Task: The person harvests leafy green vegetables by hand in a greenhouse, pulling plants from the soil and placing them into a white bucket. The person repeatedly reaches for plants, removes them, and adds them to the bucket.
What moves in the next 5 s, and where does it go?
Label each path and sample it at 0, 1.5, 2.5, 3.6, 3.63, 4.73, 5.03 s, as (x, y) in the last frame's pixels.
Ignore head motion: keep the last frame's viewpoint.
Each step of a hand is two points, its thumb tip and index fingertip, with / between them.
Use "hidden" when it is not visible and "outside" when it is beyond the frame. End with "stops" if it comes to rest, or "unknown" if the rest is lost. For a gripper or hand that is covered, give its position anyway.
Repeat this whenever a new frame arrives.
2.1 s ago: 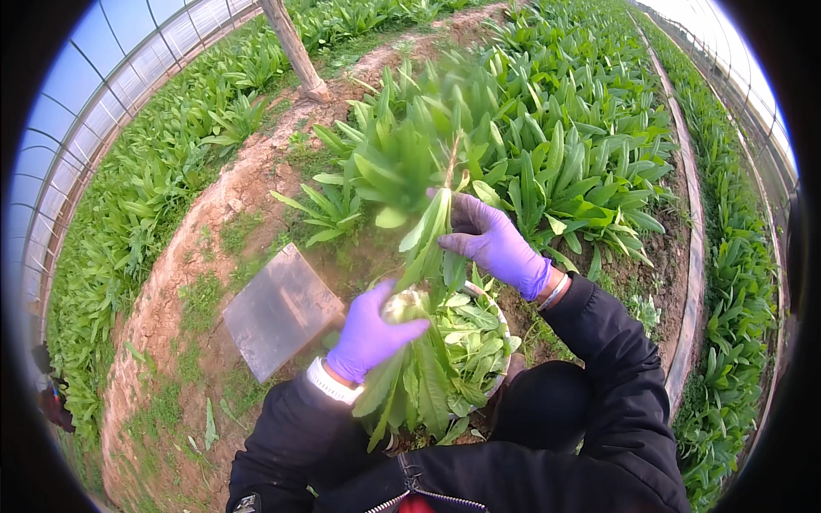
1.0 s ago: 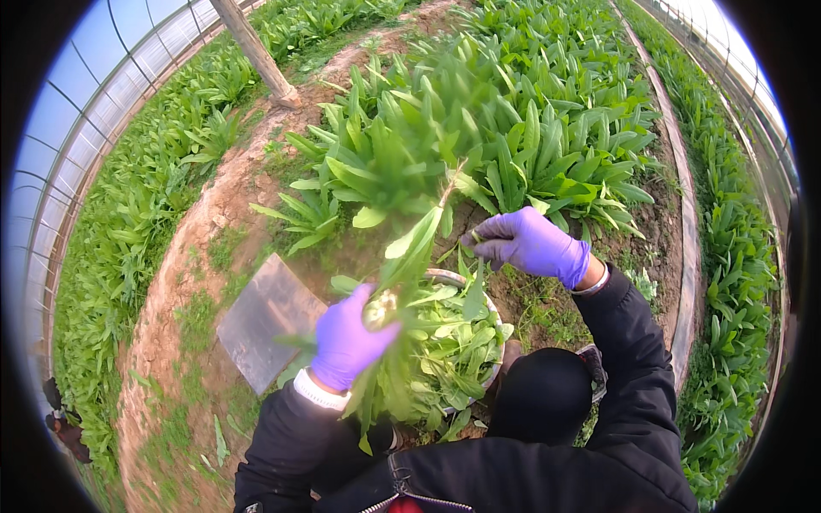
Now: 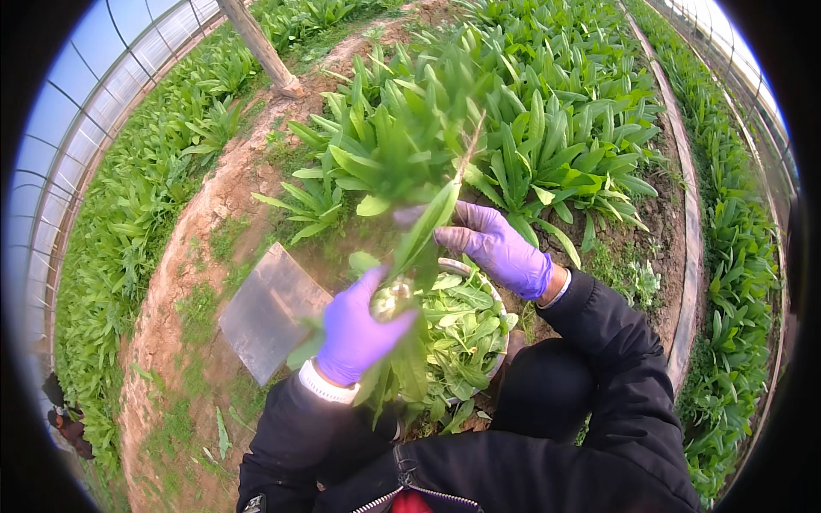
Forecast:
bunch of leafy greens: (398, 353) (413, 328) (391, 280) (412, 345) (411, 350) (399, 344) (399, 346)
leafy green plant: hidden (544, 183) (530, 180) (465, 211) (453, 211) (400, 244) (400, 246)
left hand: (415, 309)/(392, 265) (380, 275)/(361, 240) (372, 307)/(350, 255) (421, 335)/(405, 277) (418, 330)/(398, 268) (392, 302)/(381, 269) (390, 305)/(376, 273)
right hand: (444, 239)/(419, 220) (389, 295)/(391, 282) (503, 221)/(506, 220) (472, 187)/(451, 160) (468, 190)/(444, 162) (406, 224)/(403, 208) (418, 216)/(418, 201)

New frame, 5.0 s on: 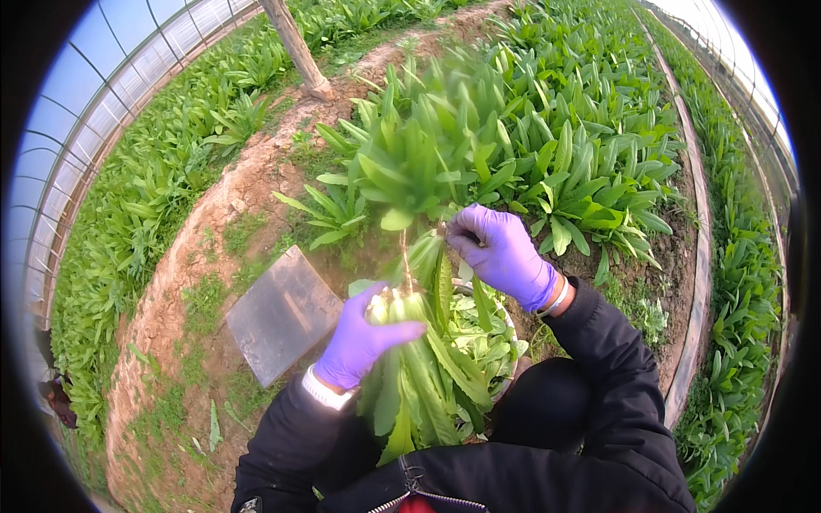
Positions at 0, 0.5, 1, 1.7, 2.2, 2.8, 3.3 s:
bunch of leafy greens: (417, 366) (404, 368) (404, 378) (397, 373) (396, 374) (379, 366) (397, 342)
leafy green plant: (434, 269) (401, 222) (433, 285) (427, 288) (427, 292) (399, 281) (452, 266)
left hand: (413, 325)/(401, 292) (420, 335)/(384, 259) (408, 338)/(415, 282) (394, 337)/(398, 289) (397, 337)/(398, 290) (366, 327)/(372, 274) (386, 317)/(378, 260)
right hand: (452, 241)/(452, 225) (459, 240)/(440, 205) (444, 277)/(416, 236) (440, 277)/(430, 251) (454, 288)/(463, 265) (476, 287)/(469, 240) (426, 265)/(410, 230)

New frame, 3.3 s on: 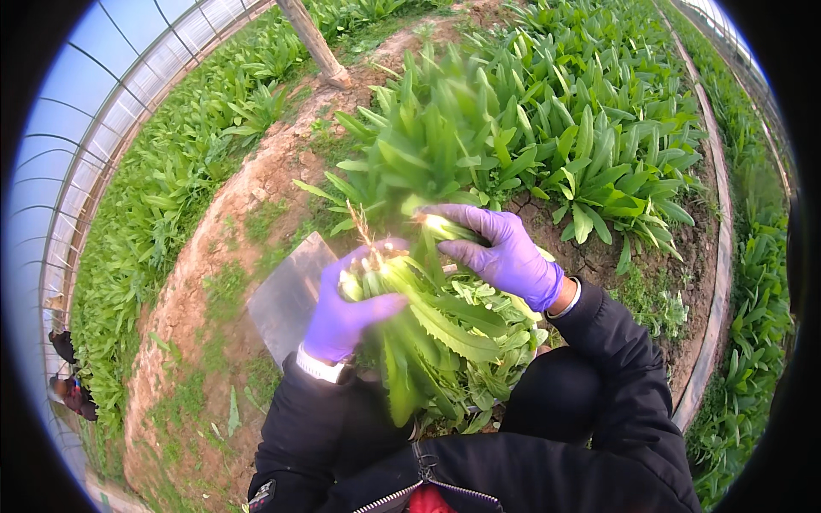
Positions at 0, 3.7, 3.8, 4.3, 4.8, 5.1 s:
bunch of leafy greens: (413, 327) hidden (335, 346) (430, 389) (422, 350) (424, 353)
leafy green plant: hidden (469, 219) (461, 221) (440, 237) (435, 232) (439, 245)
right hand: (442, 249)/(427, 214) (443, 203)/(440, 189) (450, 196)/(440, 179) (467, 188)/(456, 148) (438, 234)/(424, 201) (444, 237)/(428, 216)

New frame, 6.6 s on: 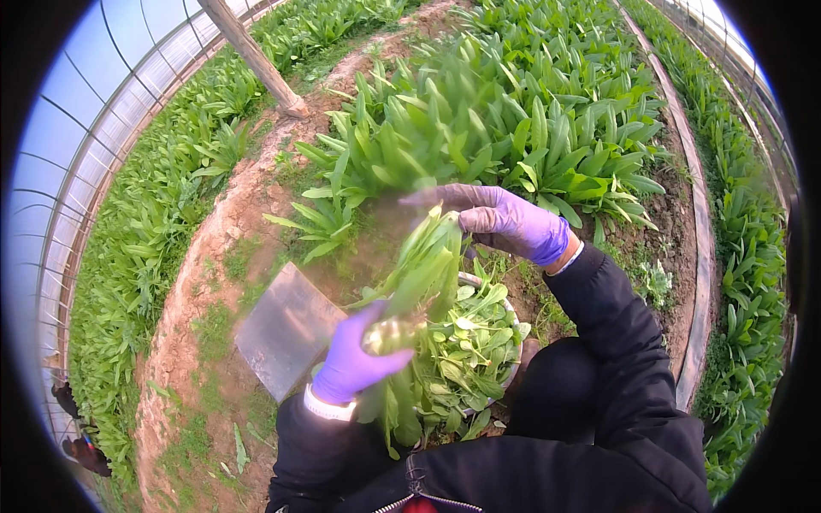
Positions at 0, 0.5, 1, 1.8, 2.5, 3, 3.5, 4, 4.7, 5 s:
bunch of leafy greens: (398, 382) (405, 399) (398, 385) (366, 349) (395, 350) (395, 369) (221, 366) (274, 334) (302, 334) (305, 332)
leafy green plant: (426, 263) (423, 286) (401, 256) (481, 306) (424, 329) hidden hidden hidden hidden hidden
left hand: (409, 353)/(394, 304) (386, 385)/(399, 328) (393, 363)/(388, 308) (354, 318)/(331, 280) (375, 319)/(352, 283) (371, 324)/(346, 281) (217, 328)/(192, 298) (289, 307)/(288, 285) (321, 299)/(318, 273) (325, 299)/(314, 268)
right hand: (458, 214)/(415, 198) (442, 237)/(433, 224) (462, 223)/(460, 212) (463, 298)/(430, 274) (400, 316)/(372, 265) (375, 305)/(363, 280) (226, 309)/(219, 292) (295, 306)/(291, 296) (322, 305)/(338, 301) (340, 290)/(353, 276)

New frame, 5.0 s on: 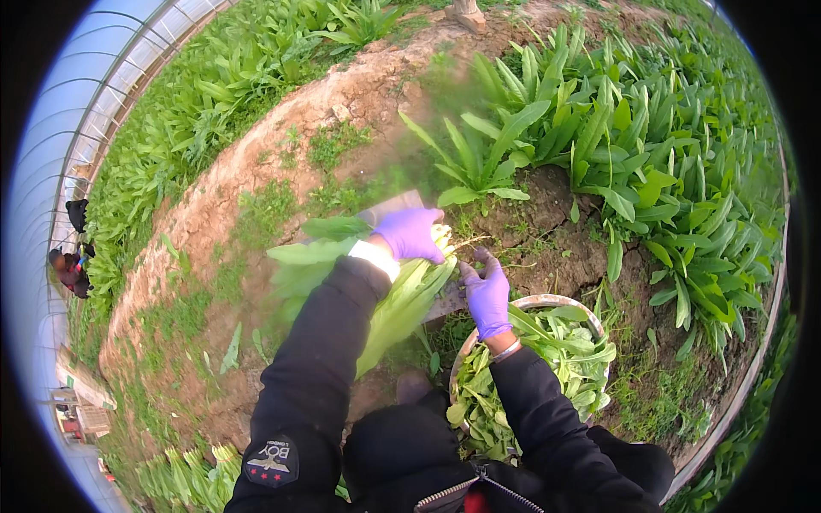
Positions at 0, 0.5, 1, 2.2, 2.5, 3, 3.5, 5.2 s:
bunch of leafy greens: (391, 285) (358, 283) (371, 291) (361, 259) (372, 257) (355, 245) (334, 252) (527, 469)
leafy green rosette plant: (472, 160) (472, 160) (472, 160) (472, 160) (472, 160) (505, 158) (544, 179) (606, 468)
left hand: (439, 260)/(439, 212) (438, 246)/(428, 191) (413, 270)/(393, 251) (413, 248)/(404, 215) (413, 252)/(404, 216) (422, 255)/(407, 218) (430, 251)/(412, 213) (582, 393)/(618, 357)
right hand: (465, 261)/(482, 248) (435, 228)/(434, 223) (434, 224)/(433, 224) (423, 235)/(420, 201) (468, 234)/(463, 224) (475, 193)/(477, 185) (501, 200)/(505, 198) (615, 380)/(617, 362)

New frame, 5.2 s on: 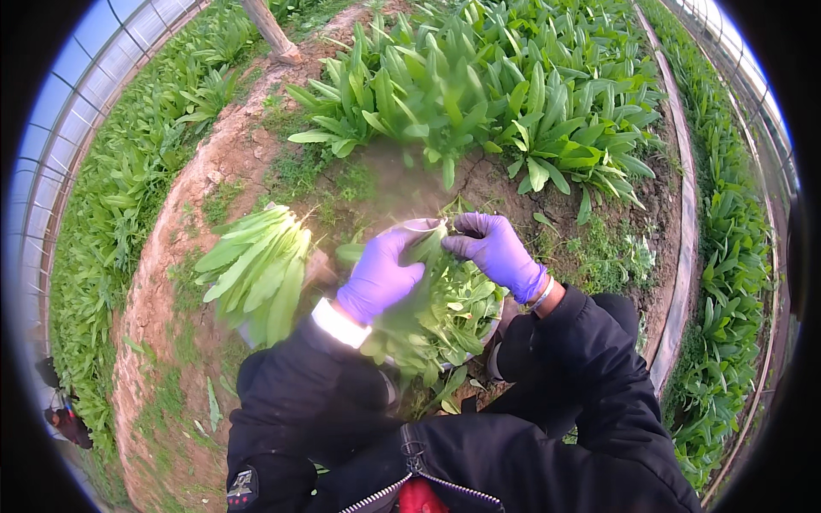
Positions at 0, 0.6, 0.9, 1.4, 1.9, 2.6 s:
leafy green rosette plant: (413, 285) (420, 286) (411, 286) (389, 277) (393, 291) (354, 272)
left hand: (419, 264)/(432, 223) (411, 261)/(440, 229) (393, 259)/(429, 228) (405, 258)/(419, 214) (412, 250)/(414, 205) (362, 232)/(366, 219)
right hand: (442, 241)/(443, 230) (435, 246)/(433, 235) (435, 252)/(431, 247) (431, 220)/(426, 220) (427, 227)/(422, 214) (437, 269)/(432, 252)

